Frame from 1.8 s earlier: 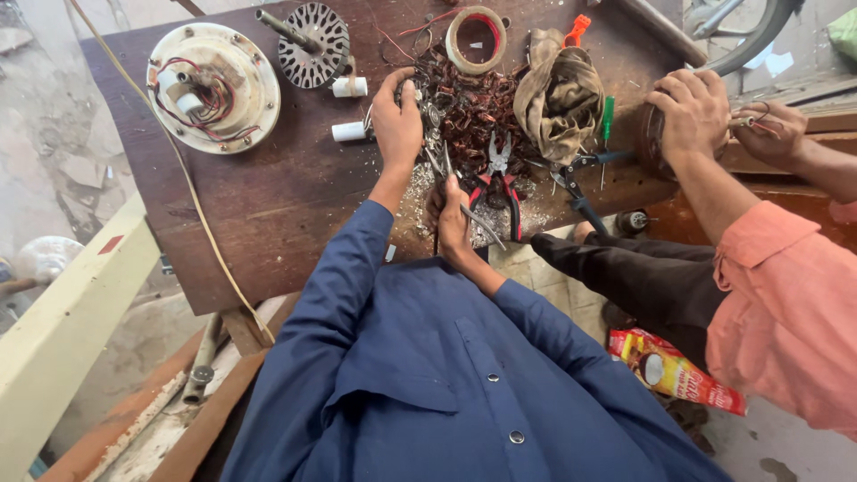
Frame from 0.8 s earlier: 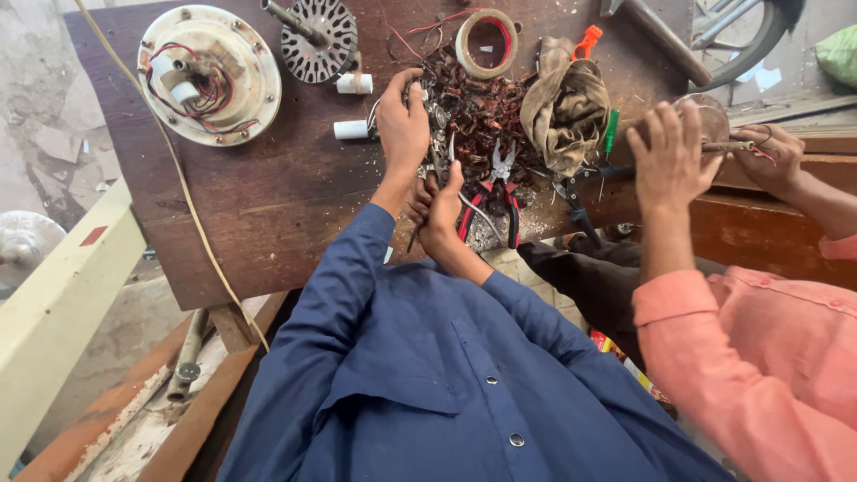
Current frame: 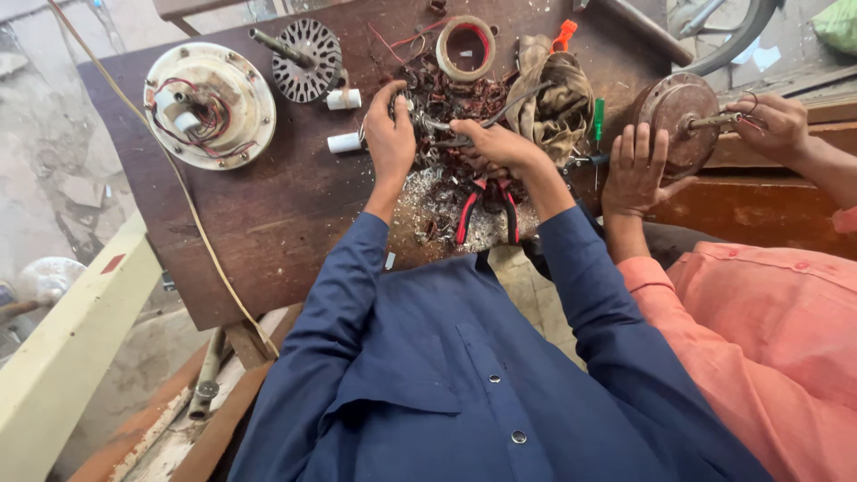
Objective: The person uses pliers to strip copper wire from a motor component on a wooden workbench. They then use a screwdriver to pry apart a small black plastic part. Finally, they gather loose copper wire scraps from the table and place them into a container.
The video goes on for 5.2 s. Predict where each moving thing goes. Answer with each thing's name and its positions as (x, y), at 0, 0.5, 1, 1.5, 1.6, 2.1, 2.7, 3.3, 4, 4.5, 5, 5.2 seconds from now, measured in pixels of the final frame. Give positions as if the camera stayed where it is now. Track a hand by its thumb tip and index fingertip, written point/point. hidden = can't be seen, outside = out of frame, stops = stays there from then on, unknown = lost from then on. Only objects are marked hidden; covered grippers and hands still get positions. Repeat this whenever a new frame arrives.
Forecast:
bare metal pliers: (469, 130) (447, 163) (463, 142) (460, 163) (473, 165) (457, 188) (438, 190) (444, 182) (443, 172) (454, 164) (453, 135) (451, 129)
left hand: (399, 97)/(401, 83) (403, 102)/(404, 89) (392, 91)/(401, 89) (393, 97)/(399, 92) (393, 98)/(398, 91) (382, 103)/(395, 88) (400, 99)/(404, 84) (399, 95)/(404, 86) (410, 91)/(385, 79) (407, 102)/(388, 87) (397, 100)/(394, 89) (399, 101)/(398, 91)
right hand: (456, 125)/(468, 158) (441, 155)/(441, 185) (458, 127)/(474, 166) (471, 152)/(453, 185) (481, 153)/(460, 185) (468, 174)/(455, 210) (445, 179)/(430, 209) (450, 161)/(435, 196) (448, 157)/(437, 190) (447, 149)/(456, 184) (439, 131)/(470, 153) (437, 124)/(473, 140)

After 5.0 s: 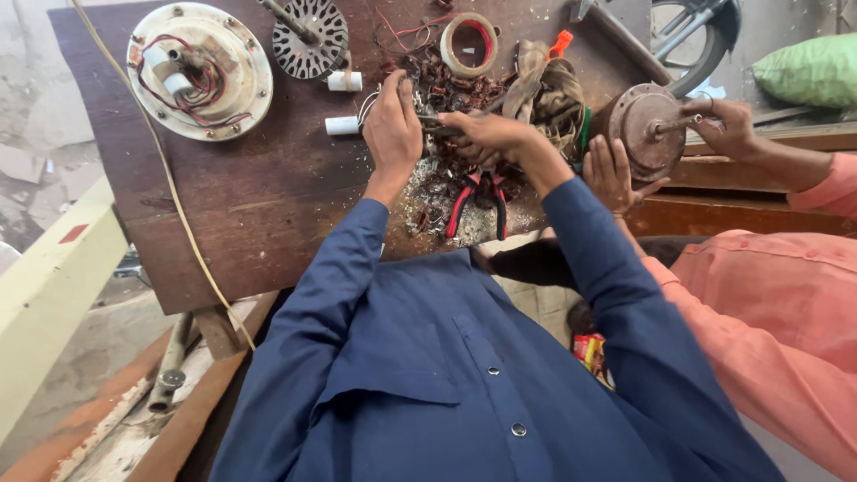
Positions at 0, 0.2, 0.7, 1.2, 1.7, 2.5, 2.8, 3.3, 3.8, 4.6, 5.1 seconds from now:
bare metal pliers: (455, 123) (453, 117) (446, 151) (451, 169) (443, 165) (448, 168) (442, 155) (445, 143) (479, 153) (462, 163) (445, 167)
left hand: (406, 81)/(401, 71) (407, 83)/(405, 74) (406, 89)/(408, 74) (403, 78)/(409, 66) (400, 73)/(405, 65) (401, 72)/(404, 64) (405, 71)/(404, 64) (409, 68)/(403, 63) (403, 70)/(404, 67) (388, 72)/(396, 62) (389, 70)/(396, 59)
right hand: (441, 118)/(470, 143) (439, 111)/(473, 130) (451, 139)/(437, 142) (460, 156)/(433, 172) (459, 148)/(436, 180) (455, 153)/(437, 178) (447, 146)/(437, 173) (452, 132)/(439, 161) (485, 139)/(477, 175) (468, 158)/(453, 183) (453, 158)/(439, 185)

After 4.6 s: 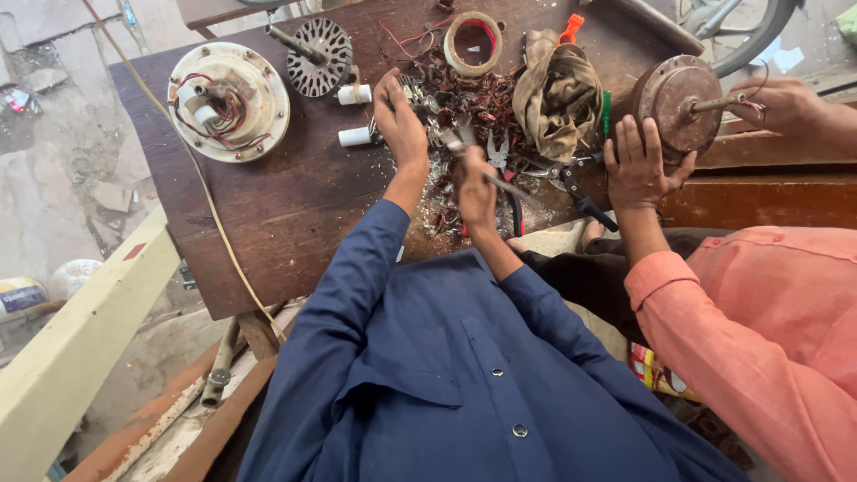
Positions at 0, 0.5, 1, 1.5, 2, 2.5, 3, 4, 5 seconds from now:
bare metal pliers: (471, 162) (455, 168) (450, 174) (445, 163) (480, 170) (459, 168) (448, 168) (461, 143) (452, 156)
left hand: (390, 81)/(398, 70) (391, 78)/(399, 68) (390, 81)/(398, 70) (390, 81)/(396, 70) (387, 83)/(394, 73) (384, 79)/(390, 68) (406, 80)/(403, 80) (410, 81)/(402, 71) (402, 77)/(406, 71)
right hand: (477, 156)/(465, 183) (463, 157)/(451, 186) (452, 166)/(445, 191) (449, 167)/(440, 193) (483, 171)/(464, 183) (461, 159)/(454, 195) (453, 157)/(445, 191) (456, 129)/(467, 164) (453, 144)/(447, 175)

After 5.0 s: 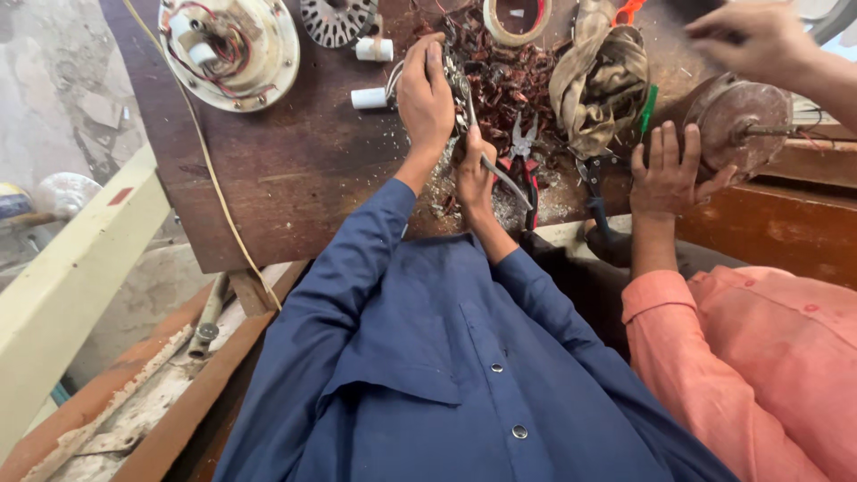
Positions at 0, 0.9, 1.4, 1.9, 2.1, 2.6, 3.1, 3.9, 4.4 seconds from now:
bare metal pliers: (474, 142) (481, 165) (464, 171) (466, 171) (461, 160) (461, 150) (461, 140) (472, 138) (483, 102)
left hand: (432, 47)/(438, 38) (429, 53)/(439, 43) (426, 62)/(436, 39) (428, 66)/(443, 46) (432, 65)/(447, 52) (437, 65)/(447, 53) (437, 50)/(413, 34) (427, 65)/(431, 42) (438, 81)/(438, 51)
right hand: (478, 129)/(465, 161) (489, 149)/(470, 184) (475, 160)/(455, 194) (477, 160)/(456, 191) (470, 152)/(453, 180) (465, 141)/(455, 169) (461, 130)/(457, 164) (479, 129)/(463, 148) (477, 87)/(494, 124)

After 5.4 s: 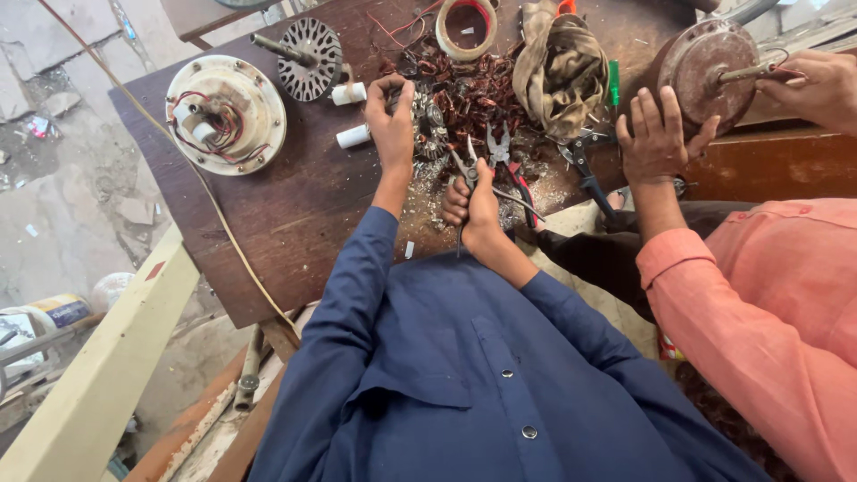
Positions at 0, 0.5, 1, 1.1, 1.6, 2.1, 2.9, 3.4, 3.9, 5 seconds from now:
bare metal pliers: (474, 181) (447, 179) (448, 229) (412, 227) (383, 198) (415, 159) (404, 140) (430, 126) (475, 148) (395, 138)
dark slotted motor stator with wire remnants: (423, 123) (423, 119) (484, 141) (448, 127) (415, 119) (427, 121) (408, 111) (423, 112) (418, 133) (388, 186)
left hand: (405, 86)/(405, 82) (399, 93)/(403, 79) (464, 115)/(465, 97) (436, 100)/(437, 83) (398, 95)/(400, 80) (410, 103)/(417, 92) (411, 91)/(396, 78) (402, 100)/(400, 77) (406, 106)/(399, 96) (413, 218)/(376, 186)
right hand: (482, 162)/(469, 196) (462, 165)/(453, 202) (512, 186)/(490, 203) (491, 171)/(477, 203) (459, 161)/(447, 189) (457, 161)/(447, 194) (448, 147)/(450, 184) (466, 122)/(471, 160) (507, 134)/(497, 167) (496, 210)/(508, 191)

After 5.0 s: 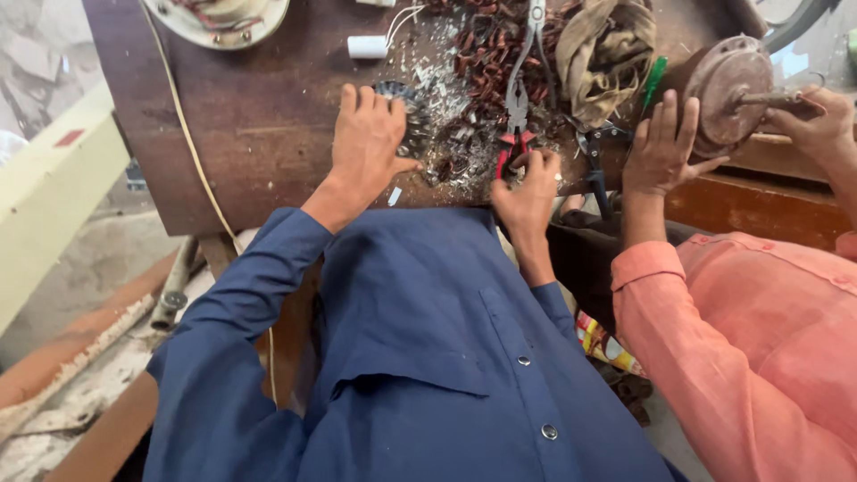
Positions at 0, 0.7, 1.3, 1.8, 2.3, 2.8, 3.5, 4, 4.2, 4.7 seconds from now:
left hand: (416, 162)/(385, 113) (405, 116)/(396, 109) (345, 83)/(382, 95) (347, 121)/(356, 119) (371, 136)/(367, 125) (372, 137)/(363, 111) (371, 135)/(369, 105) (367, 110)/(377, 99) (368, 114)/(377, 107) (370, 111)/(378, 97)
right hand: (501, 177)/(519, 161) (478, 174)/(511, 151) (384, 178)/(437, 73) (374, 168)/(399, 71) (390, 140)/(391, 118) (391, 136)/(392, 127) (388, 122)/(389, 109) (409, 116)/(414, 98) (395, 116)/(402, 103) (392, 113)/(400, 102)

